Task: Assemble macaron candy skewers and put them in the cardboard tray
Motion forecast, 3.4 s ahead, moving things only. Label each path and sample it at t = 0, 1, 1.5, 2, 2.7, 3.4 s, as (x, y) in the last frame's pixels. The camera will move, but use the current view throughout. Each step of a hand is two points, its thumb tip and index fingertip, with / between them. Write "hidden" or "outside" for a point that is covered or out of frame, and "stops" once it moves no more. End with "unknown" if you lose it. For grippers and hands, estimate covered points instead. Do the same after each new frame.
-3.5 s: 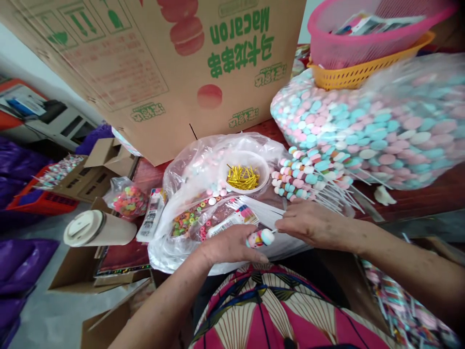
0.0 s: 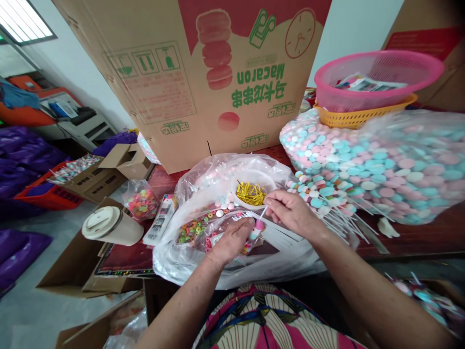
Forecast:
pastel macaron candy skewer: (255, 233) (244, 253) (233, 246) (222, 241) (234, 246) (229, 251)
clear printed candy wrapper: (251, 239) (242, 258) (231, 251) (221, 245) (234, 251) (228, 257)
left hand: (256, 221)/(259, 235) (254, 240)/(255, 249) (247, 246)/(248, 250) (228, 225)/(228, 231) (234, 229)/(235, 237) (234, 229)/(235, 217)
right hand: (261, 202)/(264, 210) (260, 226)/(251, 222) (253, 241)/(258, 254) (250, 188)/(255, 190) (234, 228)/(242, 234) (232, 230)/(239, 241)

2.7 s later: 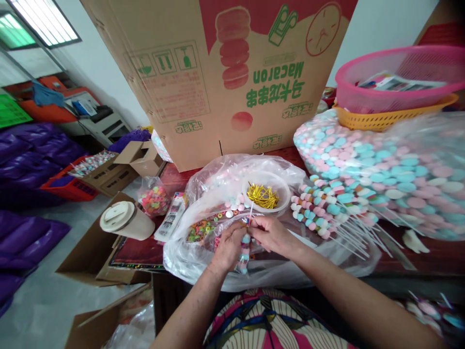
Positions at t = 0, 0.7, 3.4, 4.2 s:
left hand: (246, 230)/(246, 239) (248, 231)/(247, 218) (253, 232)/(249, 233) (253, 231)/(255, 234)
right hand: (246, 229)/(254, 236) (245, 231)/(252, 243) (374, 262)/(366, 258) (273, 237)/(270, 220)

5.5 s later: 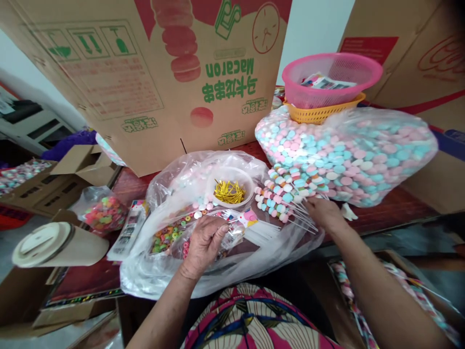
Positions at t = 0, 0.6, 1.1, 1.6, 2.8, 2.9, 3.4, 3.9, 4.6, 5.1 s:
pastel macaron candy skewer: hidden (311, 174) (272, 220) (257, 241) (265, 237) (261, 235) (252, 236) (251, 242) (250, 236) (249, 246)
clear printed candy wrapper: (234, 228) (230, 231) (229, 235) (242, 246) (250, 241) (250, 241) (240, 240) (240, 248) (235, 240) (241, 248)
left hand: (226, 228)/(231, 227) (220, 228)/(224, 231) (225, 232)/(227, 237) (259, 267)/(253, 243) (260, 256)/(264, 216) (257, 263)/(260, 218) (245, 258)/(242, 241) (254, 278)/(255, 252) (236, 252)/(237, 239) (245, 273)/(243, 255)
right hand: (306, 200)/(306, 206) (317, 193)/(312, 192) (309, 221)/(293, 219) unknown

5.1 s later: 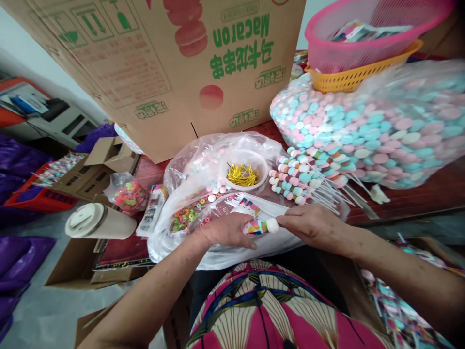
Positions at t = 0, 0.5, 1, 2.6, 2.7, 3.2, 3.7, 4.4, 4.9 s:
pastel macaron candy skewer: (262, 226) (258, 233) (253, 226) (255, 227) (254, 227) (254, 211) (254, 222) (257, 229) (251, 226)
clear printed candy wrapper: (253, 228) (257, 234) (246, 229) (252, 229) (252, 228) (249, 216) (248, 225) (254, 230) (247, 232)
left hand: (258, 251)/(256, 235) (266, 245)/(264, 228) (245, 254)/(252, 241) (265, 254)/(264, 234) (268, 250)/(265, 234) (251, 228)/(249, 201) (253, 247)/(260, 228) (268, 248)/(265, 235) (265, 231)/(263, 220)
right hand: (284, 224)/(278, 228) (274, 221)/(275, 226) (287, 210)/(290, 219) (281, 214)/(287, 223) (274, 217)/(280, 224) (272, 206)/(279, 216) (282, 209)/(285, 215) (265, 224)/(271, 231) (261, 218)/(264, 226)

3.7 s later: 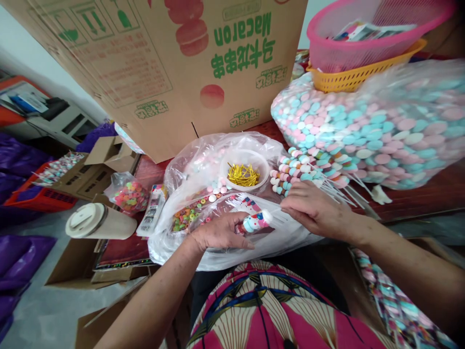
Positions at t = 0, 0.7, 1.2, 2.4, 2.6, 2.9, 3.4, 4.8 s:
pastel macaron candy skewer: (256, 222) (258, 229) (253, 226) (239, 215) (223, 246) (217, 238) (206, 224) (225, 233)
clear printed candy wrapper: (250, 225) (256, 230) (249, 232) (234, 225) (221, 250) (216, 244) (206, 232) (225, 239)
left hand: (255, 248)/(261, 228) (270, 248)/(266, 235) (267, 231)/(265, 220) (241, 217)/(246, 221) (240, 227)/(243, 235) (236, 233)/(236, 236) (208, 212)/(210, 222) (224, 213)/(225, 226)
right hand: (284, 209)/(287, 216) (267, 224)/(273, 231) (262, 219)/(266, 226) (248, 206)/(247, 209) (245, 223)/(236, 222) (244, 235)/(249, 246) (236, 176)/(241, 176) (230, 218)/(216, 202)

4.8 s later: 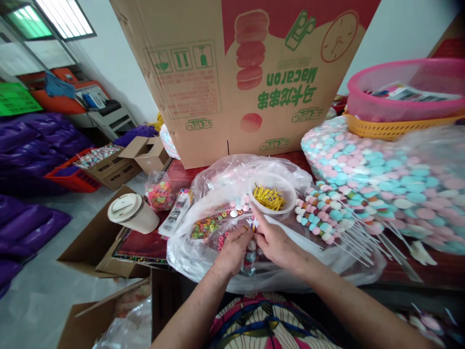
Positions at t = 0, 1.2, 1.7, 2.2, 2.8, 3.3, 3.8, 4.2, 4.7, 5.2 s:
pastel macaron candy skewer: (251, 250) (227, 238) (241, 208) outside hidden hidden hidden hidden hidden hidden
clear printed candy wrapper: (250, 256) (227, 238) (242, 207) outside hidden hidden hidden hidden hidden hidden
pastel macaron candy skewer: hidden hidden hidden hidden hidden hidden hidden (311, 224) (301, 240) (291, 249)
clear printed candy wrapper: hidden hidden hidden (272, 228) (255, 230) (263, 231) (267, 231) (263, 234) (274, 245) (278, 252)
left hand: (254, 229)/(252, 243) (196, 220)/(225, 230) (243, 228)/(244, 230) (283, 229)/(268, 221) (274, 232)/(267, 244) (276, 240)/(273, 243) (271, 230)/(274, 233) (265, 229)/(271, 229) (292, 260)/(284, 237) (308, 269)/(297, 261)
right hand: (257, 236)/(245, 217) (235, 239)/(234, 247) (252, 245)/(261, 246) outside (278, 232)/(273, 230) (281, 233)/(288, 244) unknown

